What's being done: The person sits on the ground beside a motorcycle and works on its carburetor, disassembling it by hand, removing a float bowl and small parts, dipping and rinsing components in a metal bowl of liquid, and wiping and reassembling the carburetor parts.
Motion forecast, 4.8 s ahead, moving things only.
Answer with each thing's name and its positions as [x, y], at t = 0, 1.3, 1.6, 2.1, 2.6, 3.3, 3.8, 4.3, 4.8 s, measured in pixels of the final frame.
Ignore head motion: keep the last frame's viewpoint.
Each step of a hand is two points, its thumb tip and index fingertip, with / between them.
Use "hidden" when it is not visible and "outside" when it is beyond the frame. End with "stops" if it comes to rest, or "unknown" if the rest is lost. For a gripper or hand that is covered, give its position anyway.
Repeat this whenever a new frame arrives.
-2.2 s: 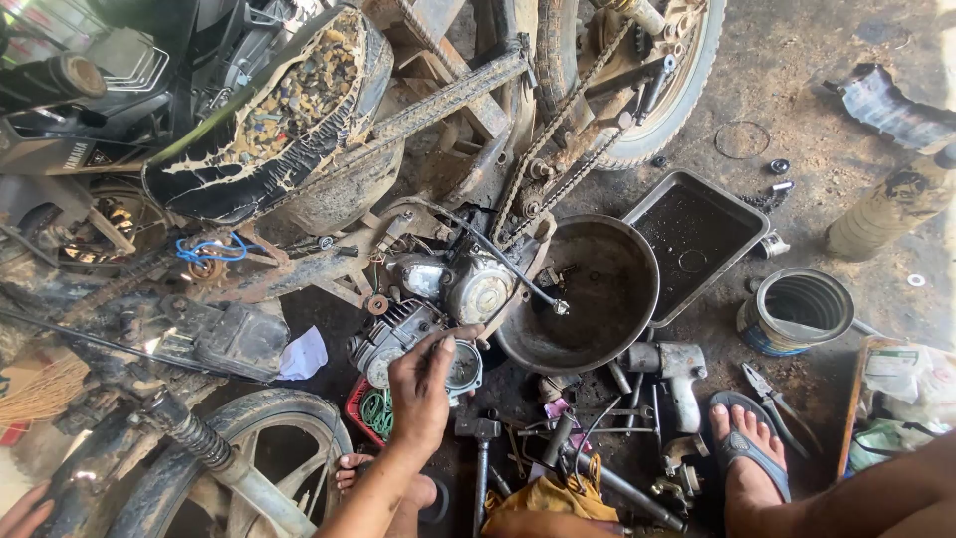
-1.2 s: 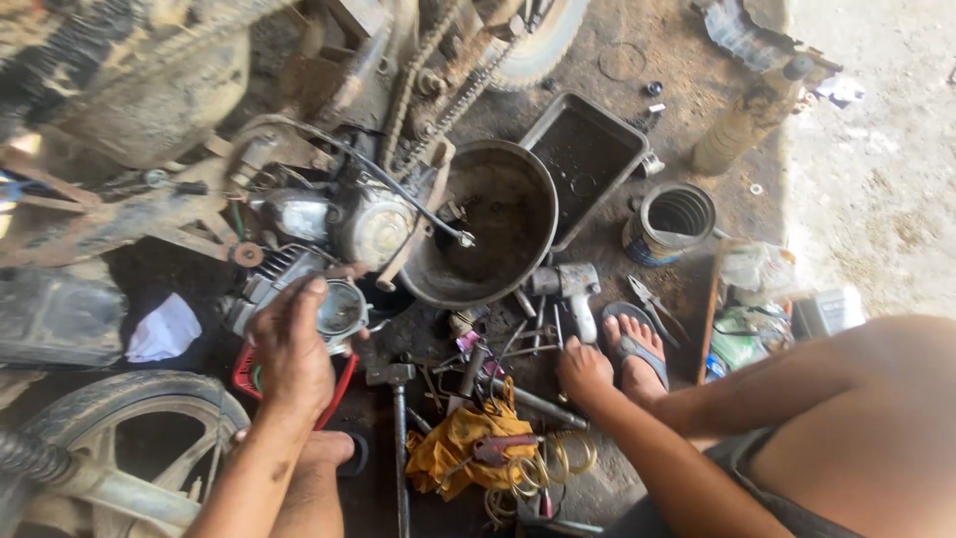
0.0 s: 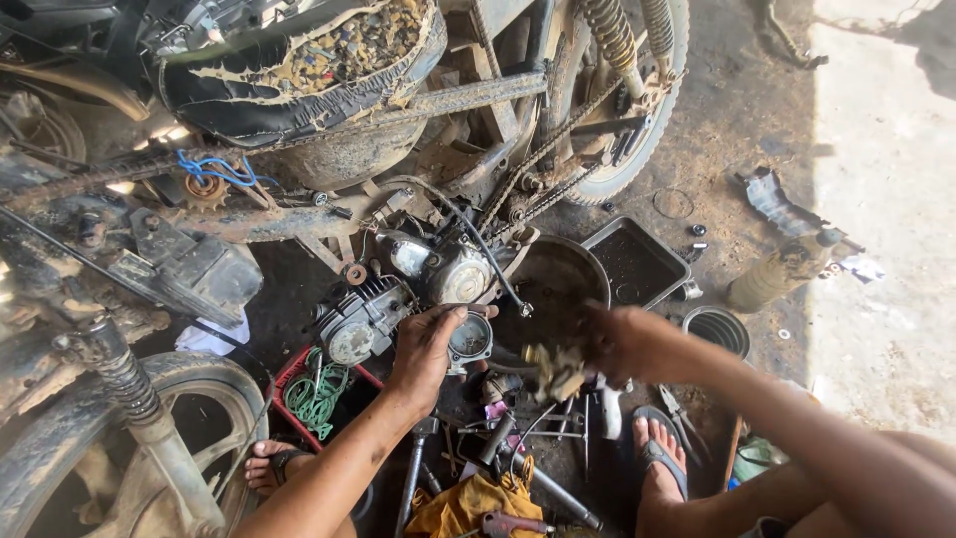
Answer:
round metal float bowl: [469, 338] [477, 327] [476, 325] [476, 326] [467, 316] [489, 327] [498, 332] stops
carburetor body with intake pipe: [554, 369] [548, 283] [527, 286] [505, 276] [540, 246] [547, 263] [539, 267] stops
left hand: [460, 309]/[482, 309] [463, 299]/[487, 301] [465, 298]/[487, 310] [461, 299]/[484, 311] [452, 291]/[477, 286] [473, 303]/[489, 295] [486, 307]/[506, 297] [490, 308]/[507, 300] [507, 312]/[514, 313]
right hand: [585, 362]/[572, 322] [574, 313]/[558, 287] [555, 318]/[537, 278] [533, 309]/[522, 248] [546, 292]/[527, 258] [526, 308]/[526, 275] [522, 319]/[513, 293] [520, 324]/[511, 302] [520, 325]/[511, 304]

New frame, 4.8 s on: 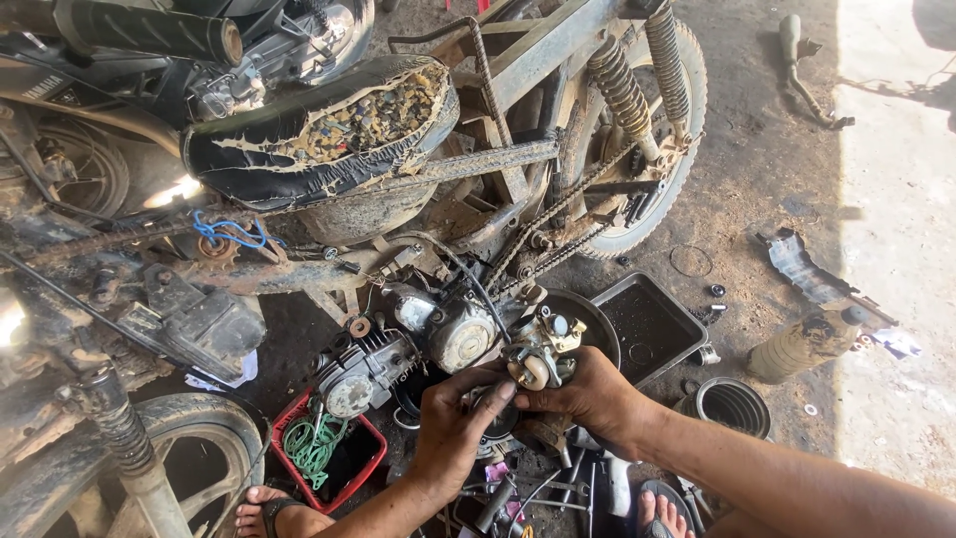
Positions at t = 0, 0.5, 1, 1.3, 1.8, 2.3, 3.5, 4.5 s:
round metal float bowl: [494, 412] [488, 405] [482, 404] [479, 399] [478, 397] [482, 398] [490, 402] [490, 404]
left hand: [506, 389]/[513, 385] [501, 382]/[508, 376] [499, 381]/[504, 379] [493, 378]/[500, 377] [495, 377]/[502, 374] [498, 379]/[504, 377] [483, 381]/[502, 374] [488, 376]/[510, 376]

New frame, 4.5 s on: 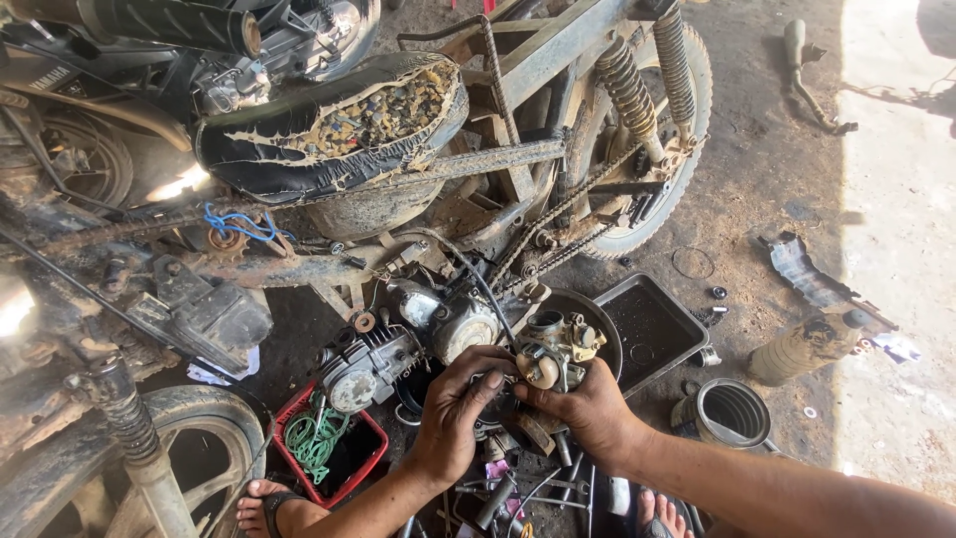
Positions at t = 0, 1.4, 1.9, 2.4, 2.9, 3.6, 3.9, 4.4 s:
left hand: [495, 372]/[515, 373] [481, 372]/[501, 373] [493, 378]/[515, 365] [503, 388]/[516, 376] [502, 391]/[515, 385] [500, 397]/[511, 385] [499, 393]/[513, 390] [487, 383]/[500, 375]

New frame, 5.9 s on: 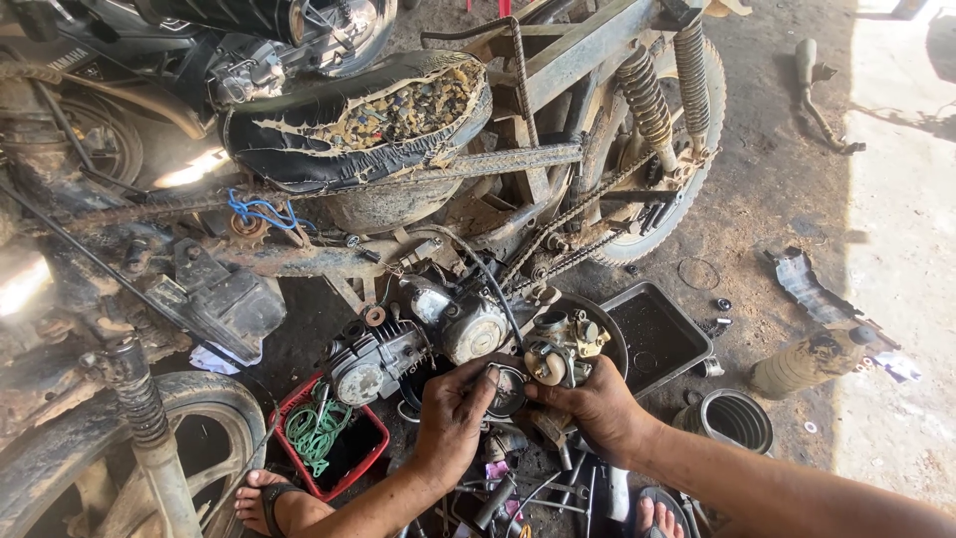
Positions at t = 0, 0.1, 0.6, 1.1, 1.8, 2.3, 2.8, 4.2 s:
carburetor body with intake pipe: [560, 351] [560, 351] [559, 352] [559, 356] [525, 373] [542, 342] [518, 371] [500, 371]
left hand: [496, 373]/[513, 376] [497, 374]/[513, 374] [497, 373]/[513, 370] [481, 362]/[498, 366] [481, 363]/[503, 376] [484, 361]/[508, 369] [476, 357]/[504, 368] [454, 350]/[499, 356]
right hand: [531, 391]/[527, 361] [531, 392]/[527, 359] [532, 393]/[530, 358] [538, 401]/[541, 351] [554, 398]/[546, 311] [559, 382]/[556, 307] [542, 398]/[519, 336] [514, 397]/[504, 329]

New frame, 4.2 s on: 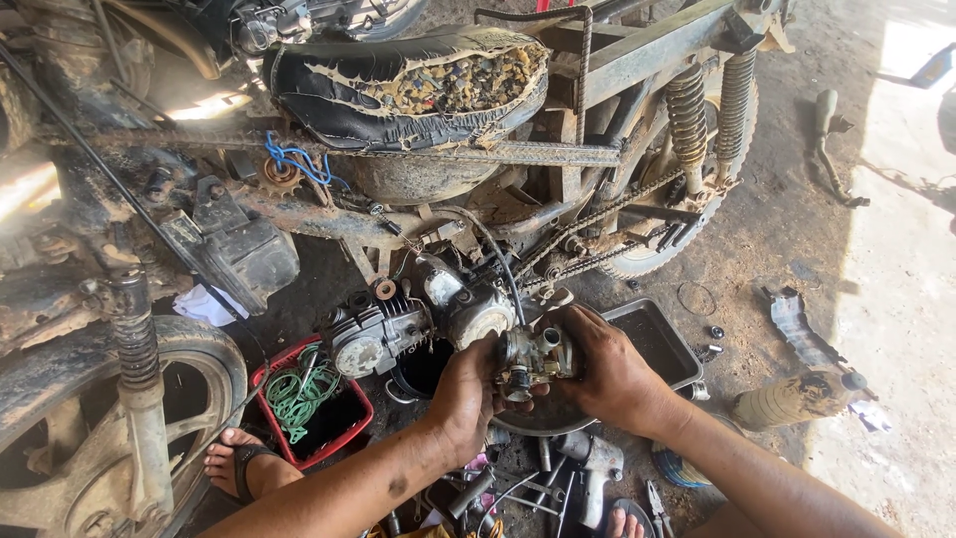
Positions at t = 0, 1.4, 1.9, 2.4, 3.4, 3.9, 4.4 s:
carburetor body with intake pipe: [533, 360] [545, 414] [543, 415] [541, 355] [499, 330] [494, 331] [525, 433]
left hand: [490, 333]/[531, 346] [553, 462]/[550, 354] [523, 478]/[534, 322] [519, 345]/[508, 312] [490, 318]/[510, 327] [490, 335]/[511, 348] [520, 433]/[524, 373]
right hand: [547, 388]/[544, 319] [591, 435]/[585, 361] [567, 464]/[552, 373] [567, 377]/[546, 348] [669, 430]/[663, 379] [871, 518]/[861, 488] [636, 273]/[627, 260]

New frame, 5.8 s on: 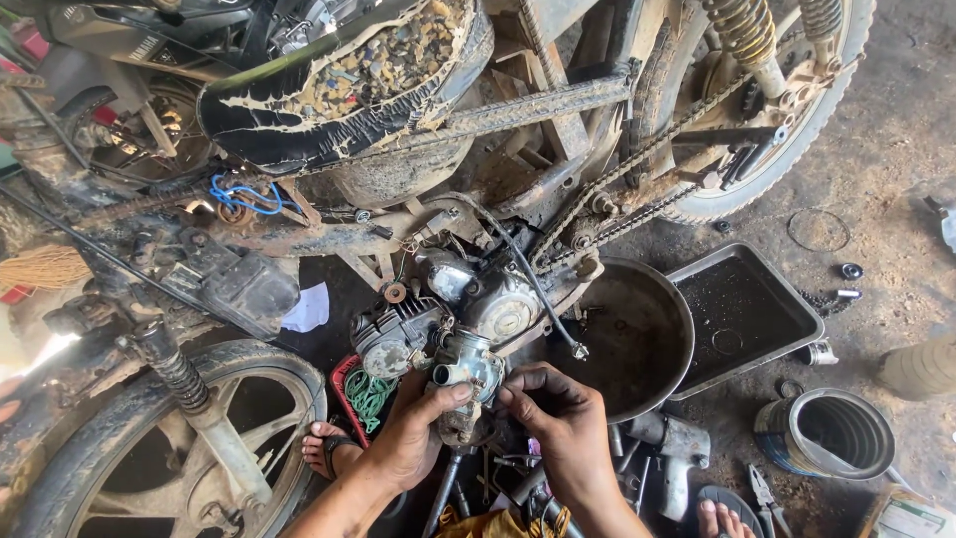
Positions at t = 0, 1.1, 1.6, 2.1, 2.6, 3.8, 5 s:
left hand: [459, 391]/[474, 371] [454, 391]/[467, 367] [455, 390]/[463, 365] [460, 393]/[465, 367] [465, 397]/[456, 340] [454, 394]/[460, 369] [441, 392]/[461, 382]
right hand: [507, 398]/[505, 396] [497, 394]/[493, 393] [497, 398]/[495, 391] [491, 401]/[493, 392] [487, 405]/[493, 392] [493, 396]/[490, 390] [495, 398]/[492, 393]

